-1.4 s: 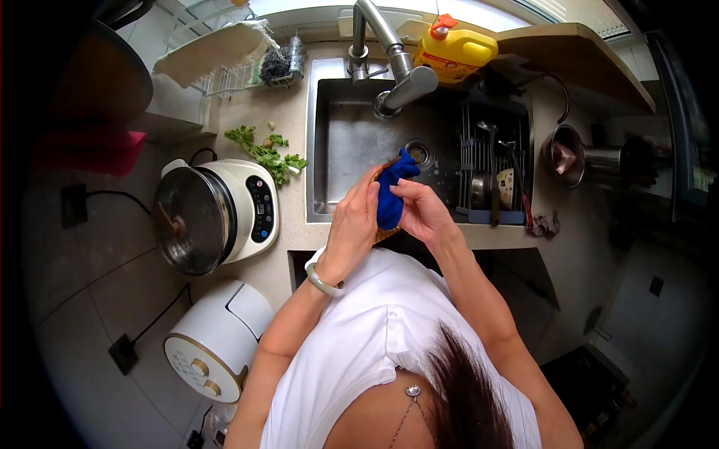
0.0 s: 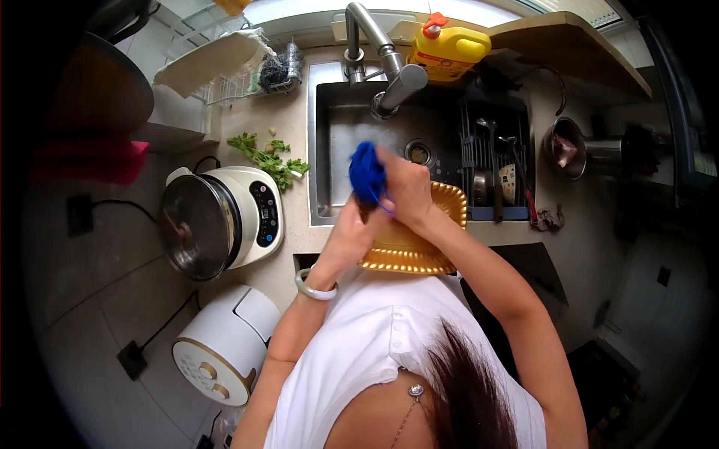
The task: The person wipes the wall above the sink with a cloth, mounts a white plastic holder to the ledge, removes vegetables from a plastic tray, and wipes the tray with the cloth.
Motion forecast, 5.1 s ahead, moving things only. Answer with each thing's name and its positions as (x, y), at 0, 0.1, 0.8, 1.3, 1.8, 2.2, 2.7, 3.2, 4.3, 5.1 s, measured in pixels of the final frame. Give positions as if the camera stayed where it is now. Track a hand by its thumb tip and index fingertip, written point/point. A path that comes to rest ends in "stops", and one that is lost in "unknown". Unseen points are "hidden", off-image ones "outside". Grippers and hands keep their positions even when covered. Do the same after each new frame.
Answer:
gold rectangular plastic tray: (413, 228) (412, 222) (402, 219) (395, 207) (393, 200) (379, 191) (375, 184) (342, 175) (322, 175) (375, 224)
blue cloth: (367, 174) (388, 137) (382, 210) (442, 143) (397, 196) (423, 192) (388, 192) (493, 160) (417, 187) (384, 168)
left hand: (389, 204)/(386, 187) (404, 220)/(394, 188) (371, 239)/(378, 209) (363, 233)/(362, 180) (323, 183)/(370, 176) (304, 175)/(352, 161) (298, 180)/(334, 155) (274, 183)/(298, 169) (274, 223)/(274, 200) (335, 199)/(345, 178)
right hand: (381, 175)/(378, 152) (404, 142)/(405, 140) (388, 205)/(373, 179) (455, 142)/(461, 110) (372, 218)/(356, 182) (440, 207)/(421, 189) (369, 237)/(344, 229) (514, 176)/(508, 160) (407, 197)/(407, 169) (387, 189)/(379, 153)

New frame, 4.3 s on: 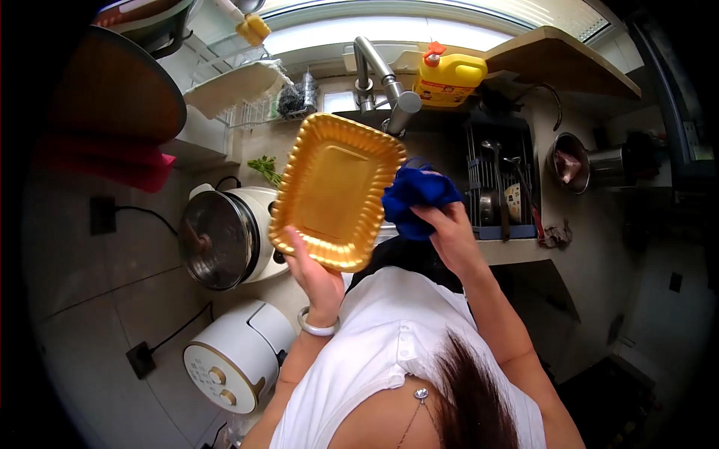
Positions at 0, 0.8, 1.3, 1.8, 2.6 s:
gold rectangular plastic tray: (336, 191) (382, 234) (360, 221) (371, 232) (373, 225)
blue cloth: (419, 200) (390, 185) (497, 216) (349, 189) (393, 228)
left hand: (293, 230)/(293, 213) (346, 210)/(355, 194) (288, 195)/(330, 182) (318, 196)/(345, 179) (305, 183)/(354, 178)
right hand: (410, 209)/(410, 185) (393, 203)/(385, 171) (497, 202)/(483, 194) (392, 214)/(388, 163) (414, 238)/(405, 207)

